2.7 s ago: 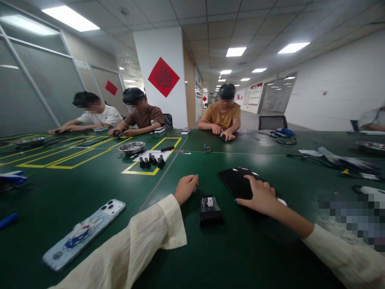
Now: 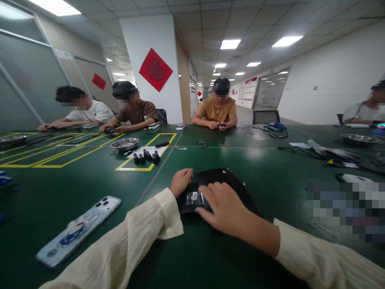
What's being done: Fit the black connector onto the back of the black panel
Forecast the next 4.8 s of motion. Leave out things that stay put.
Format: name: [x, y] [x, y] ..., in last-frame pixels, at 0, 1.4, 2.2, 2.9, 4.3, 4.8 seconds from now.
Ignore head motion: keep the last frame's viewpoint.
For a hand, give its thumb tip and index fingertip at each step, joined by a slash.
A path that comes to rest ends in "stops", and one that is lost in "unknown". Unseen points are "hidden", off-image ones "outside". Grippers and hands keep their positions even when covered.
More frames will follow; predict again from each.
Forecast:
black connector block: [195, 201] [232, 174] [229, 177] [229, 178] [227, 168] [243, 176]
glossy black panel: [226, 189] [226, 189] [226, 189] [226, 189] [229, 200] [232, 184]
left hand: [193, 170]/[191, 179] [193, 170]/[191, 179] [194, 170]/[192, 179] [199, 174]/[194, 183] [195, 171]/[197, 183] [209, 180]/[209, 186]
right hand: [202, 205]/[204, 192] [228, 168]/[225, 165] [223, 173]/[221, 170] [244, 182]/[249, 188] [225, 171]/[225, 163] [245, 167]/[244, 171]

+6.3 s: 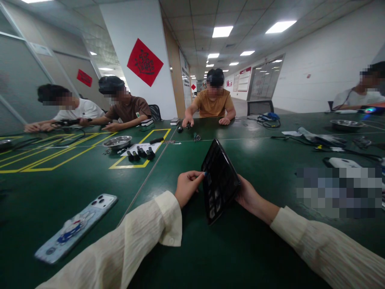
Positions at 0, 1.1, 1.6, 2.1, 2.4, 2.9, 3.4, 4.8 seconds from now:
black connector block: hidden hidden [236, 183] [234, 183] [234, 183] [234, 182] [227, 179] [229, 180]
glossy black panel: [219, 181] [220, 177] [219, 177] [217, 181] [217, 180] [217, 180] [211, 181] [212, 180]
left hand: [206, 174]/[205, 177] [210, 177]/[210, 175] [207, 178]/[207, 177] [207, 179]/[204, 182] [207, 178]/[203, 188] [206, 179]/[204, 181] [205, 177]/[204, 188] [205, 178]/[203, 188]

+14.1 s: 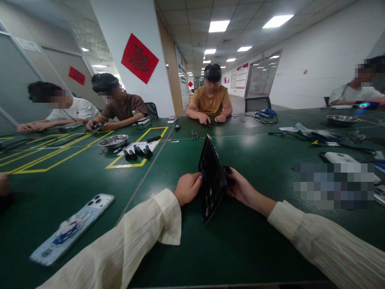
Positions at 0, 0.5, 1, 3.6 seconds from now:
left hand: [203, 176]/[202, 186] [203, 175]/[201, 186] [203, 175]/[201, 186] [195, 166]/[197, 169]
right hand: [226, 175]/[224, 171] [226, 175]/[224, 171] [226, 175]/[224, 171] [219, 178]/[228, 161]

